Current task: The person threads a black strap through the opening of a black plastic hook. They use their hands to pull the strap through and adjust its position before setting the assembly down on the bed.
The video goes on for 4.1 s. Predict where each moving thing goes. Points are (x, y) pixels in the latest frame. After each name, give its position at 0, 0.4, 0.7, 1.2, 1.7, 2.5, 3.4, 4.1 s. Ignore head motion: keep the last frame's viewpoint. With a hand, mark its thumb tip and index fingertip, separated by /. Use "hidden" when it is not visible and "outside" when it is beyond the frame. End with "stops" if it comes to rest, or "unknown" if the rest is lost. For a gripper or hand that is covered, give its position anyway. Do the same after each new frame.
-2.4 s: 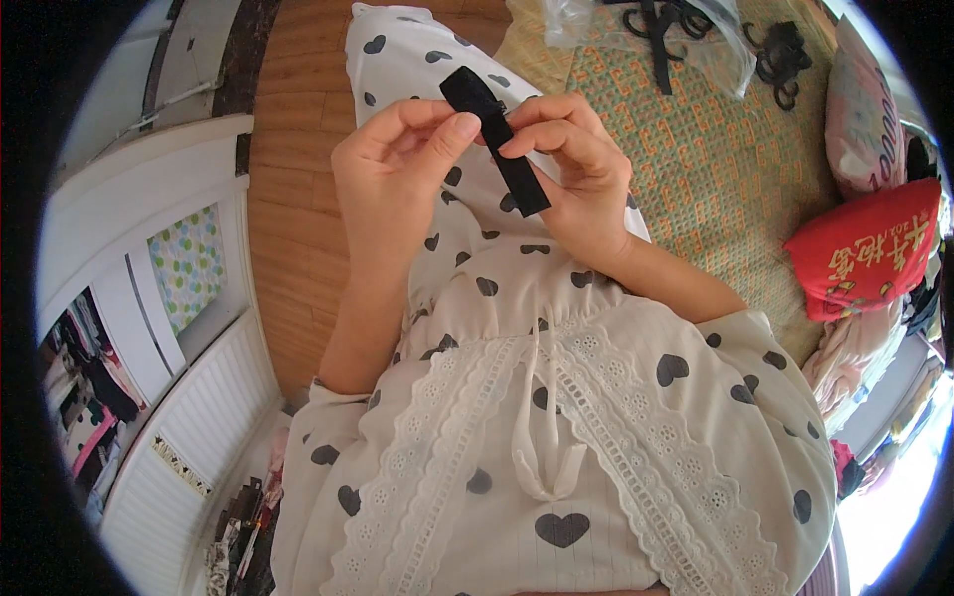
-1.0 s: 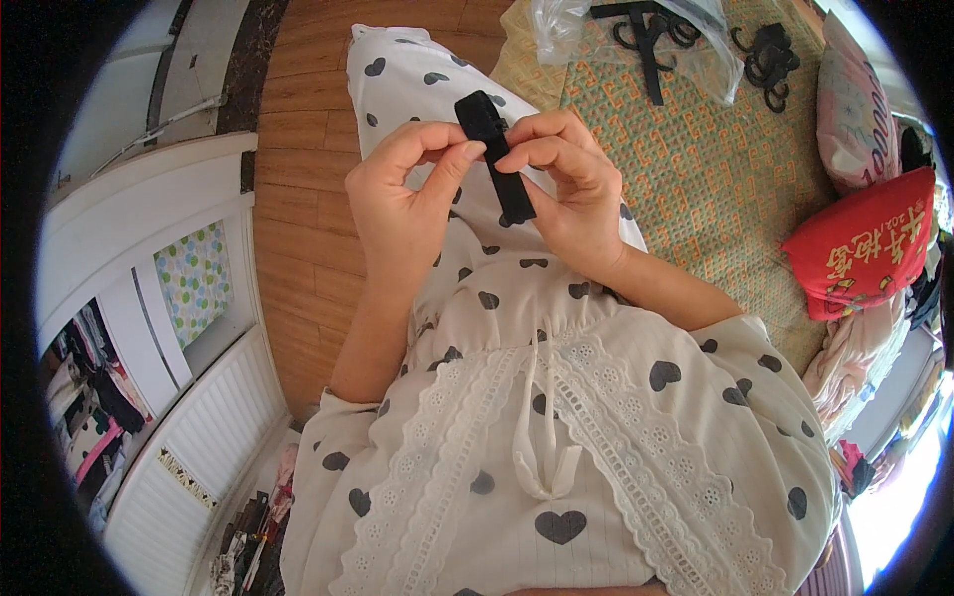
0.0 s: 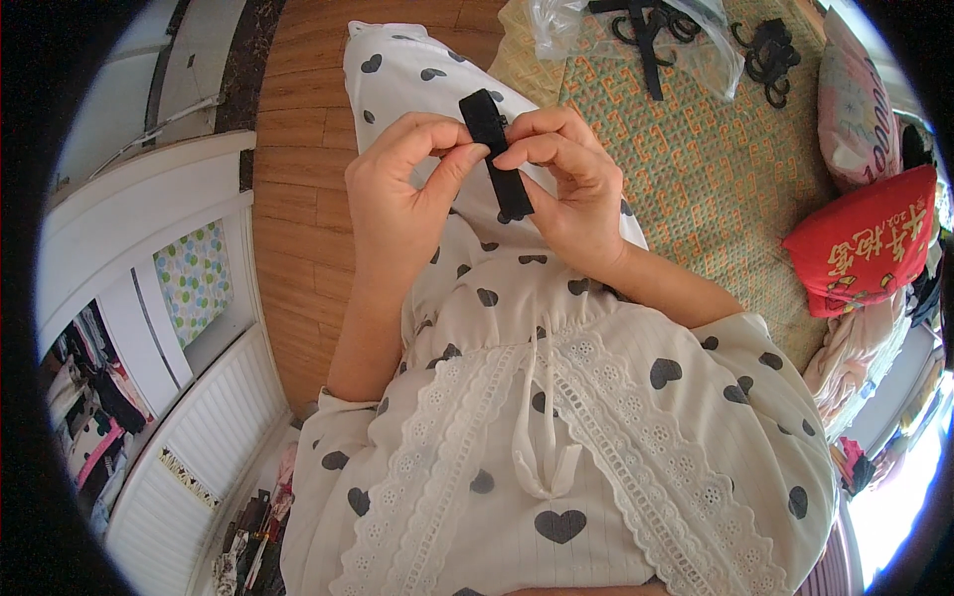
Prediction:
black plastic double hook with strap: (496, 149) (496, 139) (512, 127) (512, 128) (510, 125) (526, 90) (522, 114) (536, 145)
left hand: (473, 145)/(461, 140) (472, 148)/(463, 135) (485, 149)/(475, 124) (491, 147)/(482, 122) (497, 146)/(487, 122) (517, 115)/(504, 91) (532, 129)/(514, 114) (527, 157)/(516, 140)
right hand: (512, 179)/(502, 161) (514, 175)/(503, 150) (517, 154)/(524, 128) (532, 142)/(521, 104) (529, 146)/(521, 129) (546, 106)/(539, 109) (544, 118)/(548, 109) (568, 152)/(550, 140)

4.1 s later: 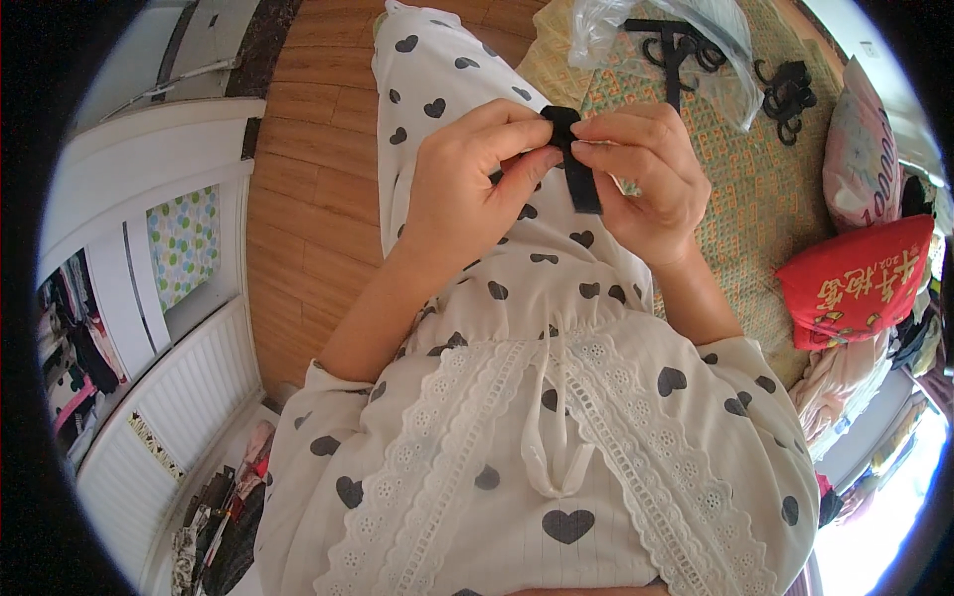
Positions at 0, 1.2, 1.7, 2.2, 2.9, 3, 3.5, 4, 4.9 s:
black plastic double hook with strap: (565, 146) (539, 164) (544, 164) (557, 166) (560, 164) (562, 164) (551, 145) (554, 137) (526, 154)
left hand: (553, 156)/(545, 139) (523, 127)/(529, 137) (525, 137)/(531, 141) (535, 157)/(533, 159) (535, 155)/(530, 151) (534, 160)/(533, 151) (551, 171)/(544, 147) (552, 154)/(540, 142) (517, 166)/(507, 156)
right hand: (593, 157)/(582, 142) (586, 187)/(578, 185) (587, 182)/(576, 175) (581, 183)/(586, 185) (583, 177)/(586, 180) (585, 177)/(588, 178) (576, 143)/(579, 132) (567, 125)/(575, 124) (539, 162)/(541, 146)

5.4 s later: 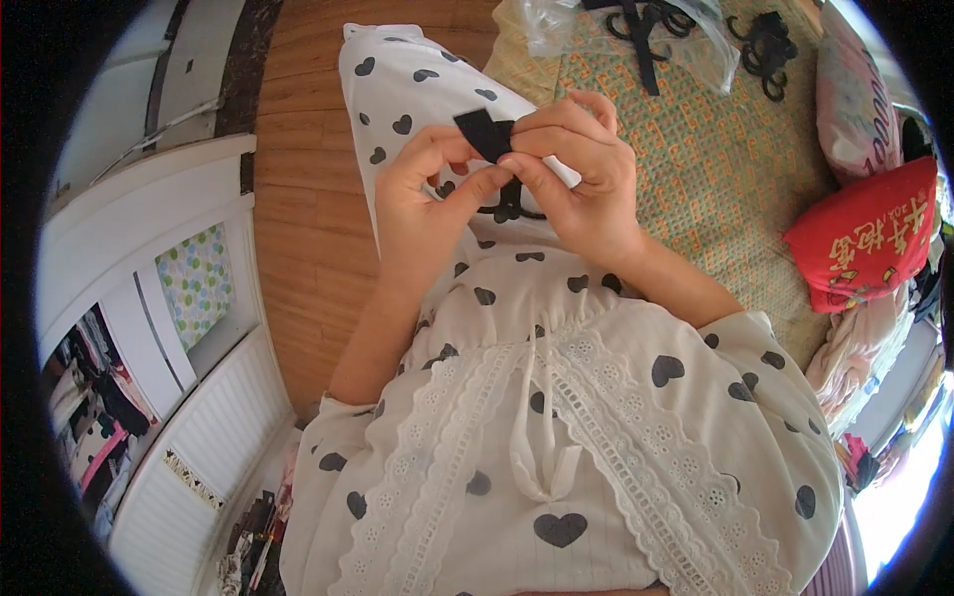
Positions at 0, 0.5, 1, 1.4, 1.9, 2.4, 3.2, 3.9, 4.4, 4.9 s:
black plastic double hook with strap: (498, 149) (481, 155) (468, 160) (469, 176) (484, 150) (460, 146) (475, 136) (475, 164) (538, 99) (812, 85)
left hand: (502, 176)/(487, 158) (485, 182)/(492, 169) (461, 180)/(477, 186) (435, 186)/(450, 224) (458, 199)/(463, 226) (470, 164)/(448, 208) (433, 139)/(439, 116) (494, 184)/(491, 132) (507, 166)/(498, 94) (513, 142)/(498, 73)
right hand: (507, 167)/(514, 157) (499, 195)/(502, 174) (493, 201)/(491, 185) (507, 213)/(491, 199) (512, 192)/(500, 187) (487, 193)/(483, 176) (510, 126)/(496, 138) (508, 125)/(502, 153) (573, 109)/(568, 127) (821, 85)/(825, 71)

